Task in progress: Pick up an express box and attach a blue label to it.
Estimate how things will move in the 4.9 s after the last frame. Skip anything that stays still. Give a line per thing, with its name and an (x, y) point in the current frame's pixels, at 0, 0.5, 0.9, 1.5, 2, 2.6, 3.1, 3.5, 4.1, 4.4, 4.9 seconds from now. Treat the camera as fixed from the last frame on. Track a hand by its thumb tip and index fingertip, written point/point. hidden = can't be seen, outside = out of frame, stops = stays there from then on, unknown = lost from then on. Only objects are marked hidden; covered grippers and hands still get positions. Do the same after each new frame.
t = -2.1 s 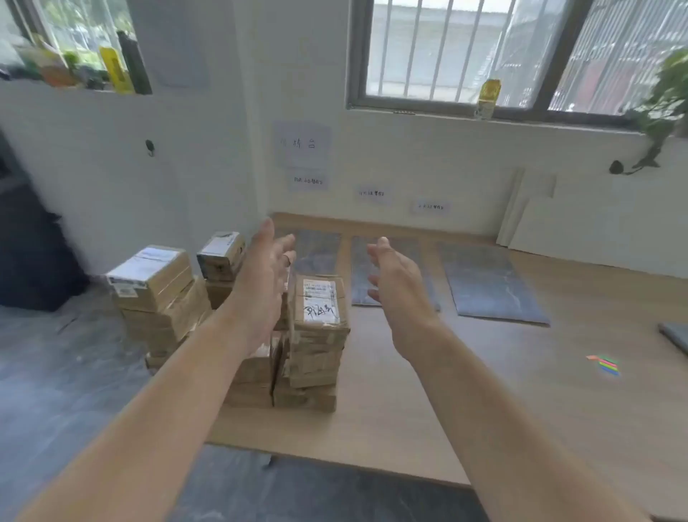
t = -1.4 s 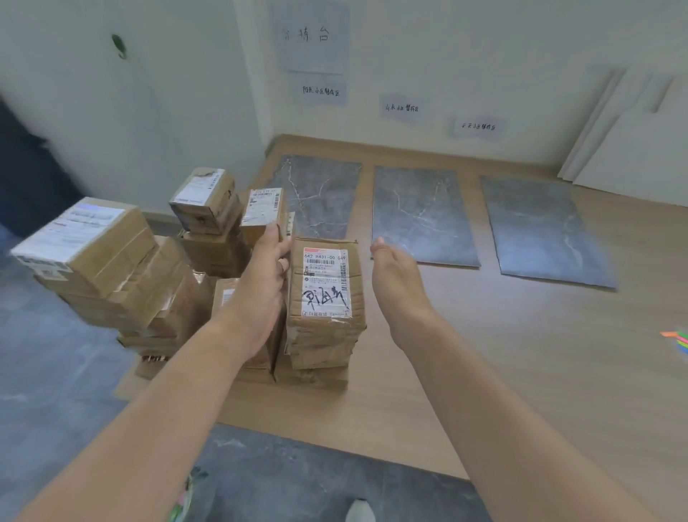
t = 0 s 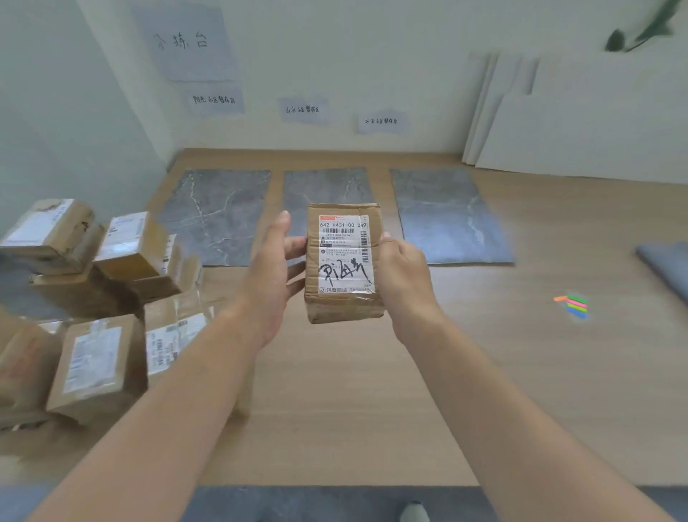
cardboard box with black handwriting on its label: (344, 262) (426, 297) (408, 335) stops
pad of multicolored sticky labels: (576, 306) (576, 306) (576, 306) (576, 306) (576, 306) (566, 302) (497, 313) (477, 319) (479, 317) (478, 318) (485, 317)
left hand: (290, 214)/(333, 245) (398, 267)/(430, 284) (387, 313)/(402, 325) (411, 292)/(415, 299) (537, 272)/(541, 284) (536, 285)/(541, 297) (489, 288)/(496, 299) (481, 324)/(478, 320) (485, 336)/(480, 327) (483, 337)/(486, 329) (496, 328)/(493, 327)
right hand: (387, 233)/(370, 262) (464, 275)/(440, 290) (434, 324)/(421, 330) (462, 319)/(461, 317) (568, 311)/(565, 305) (557, 321)/(569, 306) (505, 325)/(506, 315) (482, 329)/(484, 315) (492, 327)/(488, 323) (494, 324)/(488, 317) (538, 303)/(548, 298)

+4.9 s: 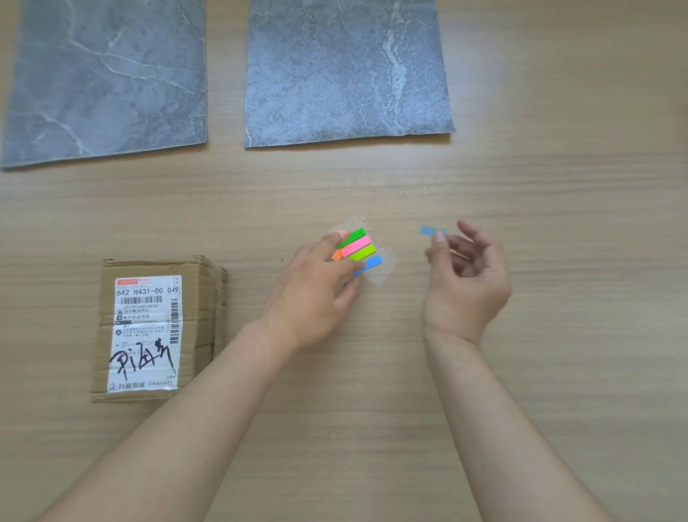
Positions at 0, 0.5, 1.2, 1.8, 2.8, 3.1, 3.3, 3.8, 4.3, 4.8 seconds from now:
cardboard box with black handwriting on its label: (156, 328) (156, 328) (156, 328) (156, 328) (156, 328) (101, 333) outside outside outside outside
blue sticky label: (433, 231) (152, 346) (103, 448) (168, 404) (162, 392) (111, 412) outside hidden (174, 9) outside
left hand: (353, 282)/(361, 272) (157, 352)/(163, 361) (106, 442)/(92, 449) (168, 404)/(166, 408) (18, 384)/(97, 347) outside/(29, 347) outside unknown
right hand: (442, 234)/(463, 223) (202, 361)/(187, 359) (169, 435)/(144, 387) (181, 396)/(183, 384) (193, 378)/(199, 347) (136, 386)/(100, 384) outside unknown

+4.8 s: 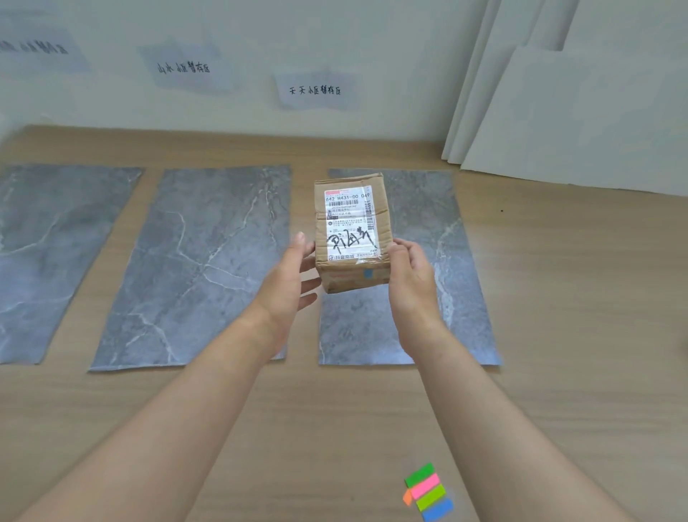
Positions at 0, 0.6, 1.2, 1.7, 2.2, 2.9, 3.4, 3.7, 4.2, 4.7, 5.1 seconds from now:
cardboard box with black handwriting on its label: (354, 231) (354, 197) (355, 205) stops
blue sticky label: (369, 274) (360, 223) stops
left hand: (299, 234)/(325, 242) (318, 193)/(336, 197) (316, 200)/(317, 203) (188, 221)/(226, 202) unknown
right hand: (388, 246)/(380, 243) (375, 210)/(365, 203) (390, 208)/(393, 200) (354, 224)/(335, 199) unknown

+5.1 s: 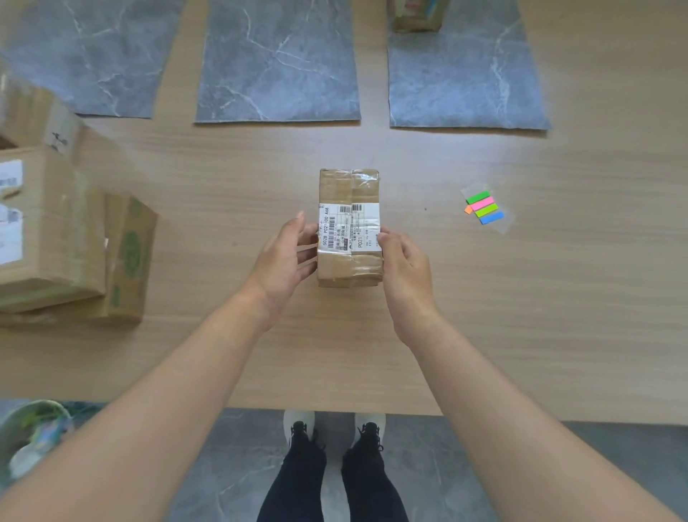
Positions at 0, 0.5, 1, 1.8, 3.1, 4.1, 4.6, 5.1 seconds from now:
narrow taped cardboard box: (349, 227) (345, 246) stops
blue sticky label: hidden hidden hidden hidden hidden (541, 205) (506, 196) (393, 273)
left hand: (301, 215)/(334, 227) (302, 237)/(328, 247) (322, 188)/(340, 195) (466, 229)/(477, 214) (469, 231)/(471, 221) (482, 235)/(488, 225) (497, 203)/(492, 211) (388, 276)/(388, 278)
right hand: (383, 238)/(368, 232) (374, 258)/(365, 254) (426, 240)/(423, 231) (497, 229)/(496, 221) (488, 216)/(491, 214) (556, 210)/(560, 201) (510, 214)/(523, 198) (417, 275)/(417, 257)

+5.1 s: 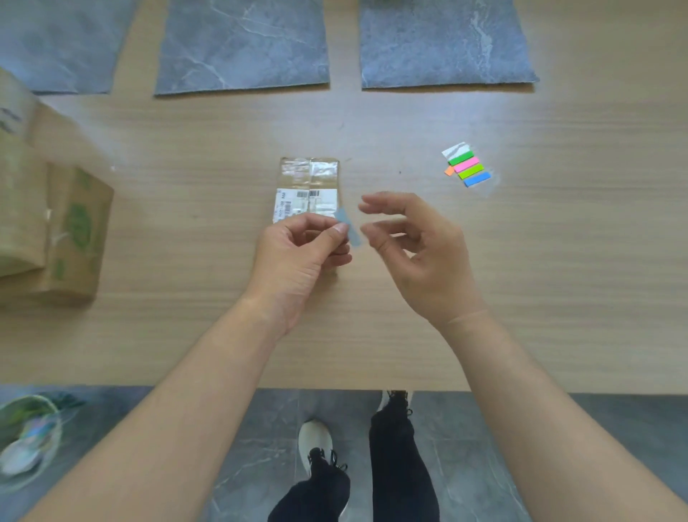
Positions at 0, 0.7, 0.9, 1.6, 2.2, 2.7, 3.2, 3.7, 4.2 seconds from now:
narrow taped cardboard box: (307, 199) (307, 199) (307, 199) (305, 211) (308, 125) outside outside (402, 5) (395, 15)
blue sticky label: (348, 227) (317, 274) (317, 274) (318, 264) (308, 191) (406, 15) outside (422, 11) (419, 14)
left hand: (344, 231)/(343, 234) (313, 271)/(316, 274) (314, 269)/(317, 271) (252, 242)/(268, 232) (216, 116)/(278, 112) outside outside outside/(397, 2) outside
right hand: (372, 226)/(370, 204) (343, 264)/(322, 242) (327, 263)/(323, 243) (317, 269)/(323, 249) (336, 159)/(335, 139) outside outside outside outside

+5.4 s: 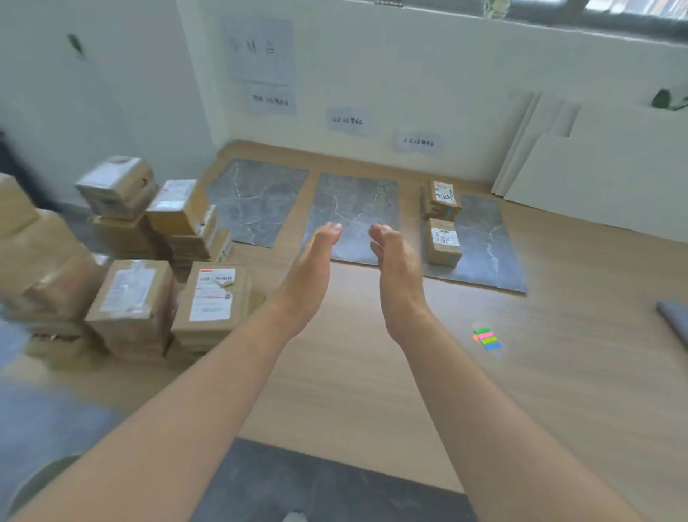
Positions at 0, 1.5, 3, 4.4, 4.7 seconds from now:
cardboard box with torn shipping label: (213, 303) (248, 291) (389, 340) (396, 335) (396, 335)
left hand: (345, 224)/(340, 217) (186, 282)/(206, 284) (367, 323)/(372, 328) (478, 345)/(483, 344) (482, 353)/(483, 349)
right hand: (377, 230)/(363, 231) (246, 299)/(238, 296) (415, 357)/(410, 349) (484, 347)/(491, 344) (492, 347)/(489, 342)

